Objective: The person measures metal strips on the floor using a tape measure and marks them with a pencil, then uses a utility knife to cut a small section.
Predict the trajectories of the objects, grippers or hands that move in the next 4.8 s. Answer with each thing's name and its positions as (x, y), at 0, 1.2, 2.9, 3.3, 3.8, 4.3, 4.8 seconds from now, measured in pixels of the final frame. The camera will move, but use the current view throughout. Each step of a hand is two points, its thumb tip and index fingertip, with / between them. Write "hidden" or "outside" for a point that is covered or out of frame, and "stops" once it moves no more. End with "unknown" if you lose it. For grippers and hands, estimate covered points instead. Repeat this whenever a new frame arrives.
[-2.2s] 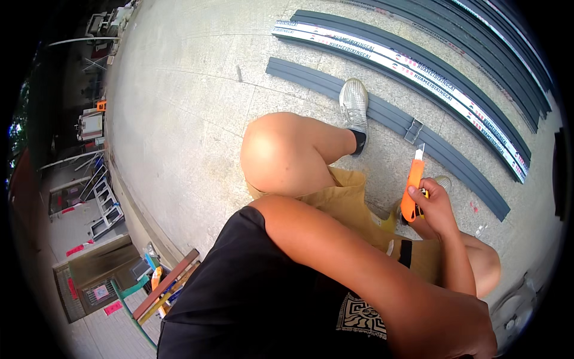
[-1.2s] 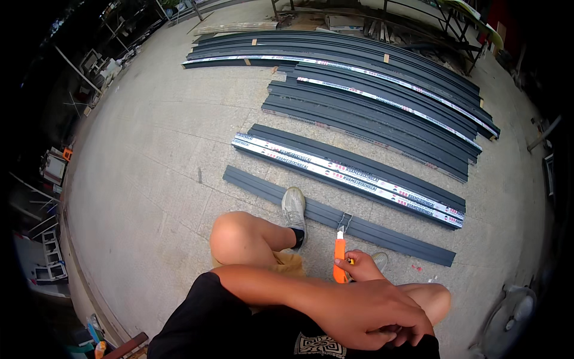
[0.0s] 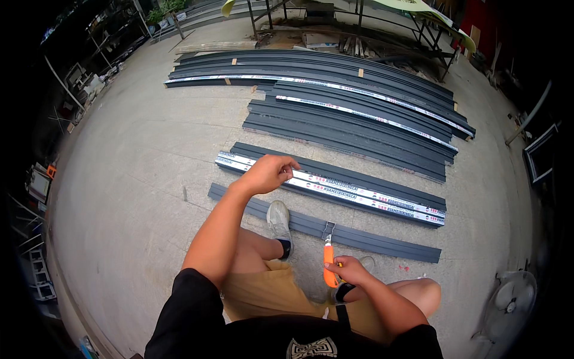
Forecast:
orange utility knife: (329, 263) (392, 185) (344, 263) (339, 257) stops
yellow tape measure: (339, 267) (392, 210) (345, 280) (340, 275) stops
left hand: (291, 175)/(297, 168) (277, 177)/(281, 169) (311, 221)/(315, 216) (318, 221)/(320, 216) (319, 222)/(322, 217) (314, 222)/(318, 218) (315, 216)/(318, 211)
right hand: (325, 265)/(330, 268) (397, 176)/(386, 184) (350, 254)/(342, 257) (342, 251)/(335, 257) stops

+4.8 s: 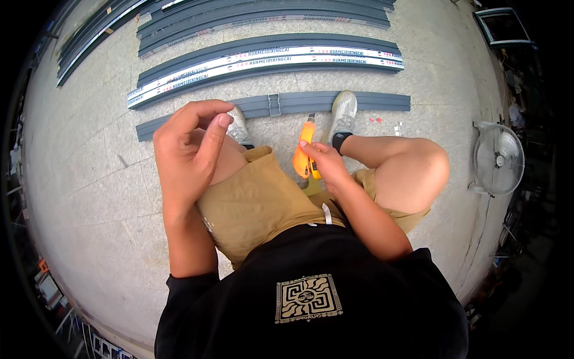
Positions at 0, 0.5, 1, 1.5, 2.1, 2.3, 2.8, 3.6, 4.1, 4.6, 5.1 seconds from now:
orange utility knife: (304, 148) (298, 147) (274, 124) (168, 113) (245, 143) (258, 153) (276, 145) stops
yellow tape measure: (315, 168) (309, 167) (278, 159) (332, 157) (293, 148) (288, 142) (279, 126) (282, 127) (307, 135) (294, 135) (278, 136)
left hand: (226, 115)/(227, 106) (226, 121)/(229, 103) (255, 130)/(249, 130) (162, 86)/(180, 89) (244, 131)/(243, 132) (256, 145)/(255, 143) (249, 134)/(251, 117) (240, 126)/(244, 114) (216, 286)/(216, 285) (279, 314)/(280, 297) (292, 314)/(290, 297)
right hand: (301, 140)/(300, 150) (293, 142)/(289, 150) (257, 151)/(251, 139) (325, 128)/(318, 134) (276, 135)/(283, 139) (273, 136)/(283, 137) (264, 122)/(280, 116) (267, 122)/(281, 123) (295, 118)/(299, 127) (298, 125)/(299, 132) (301, 129)/(302, 135)

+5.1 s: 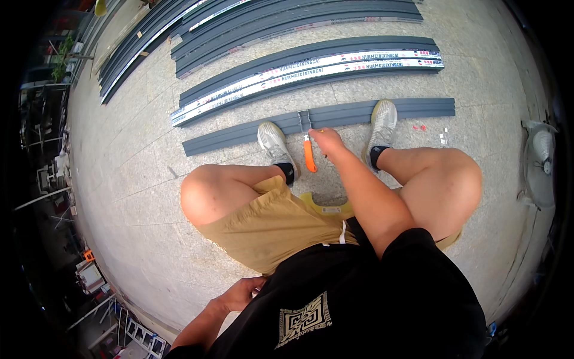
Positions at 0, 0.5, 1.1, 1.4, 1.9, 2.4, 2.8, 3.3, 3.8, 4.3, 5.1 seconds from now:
yellow tape measure: (284, 134) (265, 134) (262, 132) (273, 132) (299, 154) (316, 147) (322, 143) (316, 147) (319, 145) (323, 145) (299, 147)
left hand: (269, 301)/(275, 285) (246, 299)/(251, 289) (225, 293)/(233, 274) (233, 287)/(236, 280) (229, 282)/(225, 275) (226, 274)/(219, 267) (238, 287)/(243, 285) (243, 293)/(242, 280) (244, 293)/(245, 278) (244, 291)/(245, 278) (234, 284)/(234, 273)
right hand: (310, 127)/(315, 134) (251, 135)/(260, 138) (246, 133)/(257, 134) (257, 132)/(265, 135) (277, 139)/(283, 145) (300, 136)/(300, 141) (305, 132)/(309, 137) (295, 134)/(301, 137) (300, 133)/(304, 137) (304, 133)/(308, 136) (276, 132)/(283, 133)

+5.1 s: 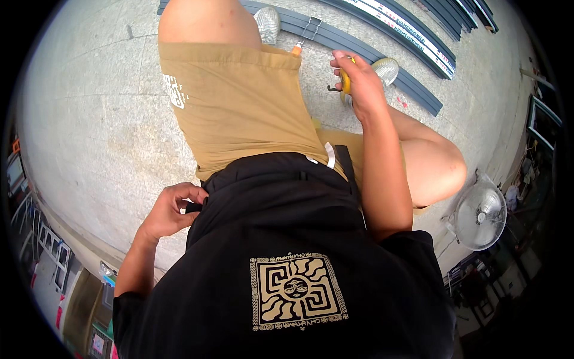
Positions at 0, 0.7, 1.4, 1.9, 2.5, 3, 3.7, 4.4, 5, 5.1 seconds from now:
yellow tape measure: (346, 79) (352, 90) (357, 89) (351, 85) hidden hidden (358, 225) (358, 201) (407, 141) (404, 123)
left hand: (204, 215)/(205, 200) (210, 217)/(213, 202) (209, 220)/(202, 223) (203, 214)/(206, 209) (200, 196)/(213, 180) (194, 205)/(203, 191) (194, 184)/(213, 180) (202, 219)/(210, 209) (188, 64)/(194, 51) (198, 44)/(206, 33)
right hand: (336, 51)/(332, 54) (344, 62)/(339, 63) (348, 60)/(342, 62) (333, 71)/(331, 76) (355, 203)/(354, 197) (350, 238)/(349, 224) (344, 230)/(337, 224) (347, 199)/(345, 197) (387, 134)/(387, 132) (387, 114)/(385, 113)

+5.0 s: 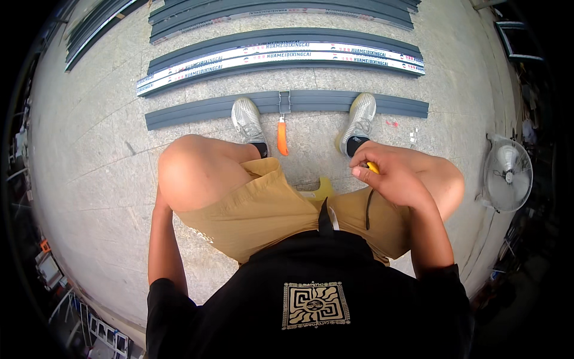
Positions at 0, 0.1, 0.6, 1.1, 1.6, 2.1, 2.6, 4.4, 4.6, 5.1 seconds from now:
yellow tape measure: (372, 168) (365, 154) (349, 160) (348, 167) (330, 152) (351, 129) (382, 186) (358, 219) (365, 178) (344, 74)
left hand: (194, 170)/(194, 158) (195, 155)/(197, 143) (250, 131)/(252, 127) (258, 132)/(257, 130) (257, 128)/(257, 126) (205, 114)/(208, 106) (302, 185)/(306, 182) (275, 205)/(279, 200) (273, 205)/(277, 201) (216, 94)/(218, 90)
right hand: (352, 172)/(354, 168) (347, 155)/(349, 153) (332, 152)/(335, 154) (329, 154)/(332, 156) (314, 149)/(319, 150) (335, 114)/(337, 115) (368, 185)/(369, 183) (353, 224)/(348, 217) (348, 184)/(348, 177) (330, 53)/(328, 61)

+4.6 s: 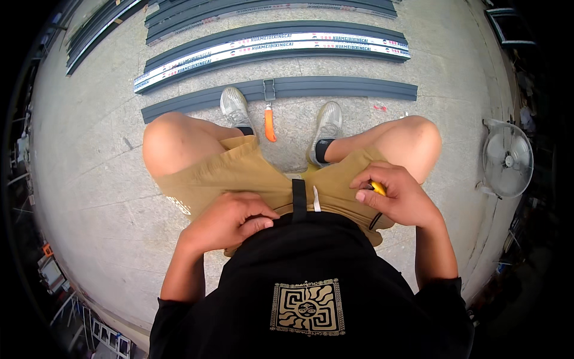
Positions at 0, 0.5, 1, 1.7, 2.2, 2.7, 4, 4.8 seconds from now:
yellow tape measure: (378, 188) (344, 63) (348, 55) (360, 88) (288, 81) (239, 91) (296, 50) (299, 51)
left hand: (270, 227)/(273, 221) (186, 101)/(190, 94) (116, 124)/(121, 114) (205, 79)/(210, 78) (239, 98)/(244, 98) (235, 97)/(234, 100) (168, 88)/(173, 90) (195, 61)/(193, 62)
right hand: (358, 197)/(357, 187) (325, 39)/(325, 48) (330, 26)/(324, 34) (345, 62)/(342, 76) (273, 80)/(282, 81) (219, 96)/(240, 81) (284, 52)/(295, 52) (288, 51)/(299, 50)

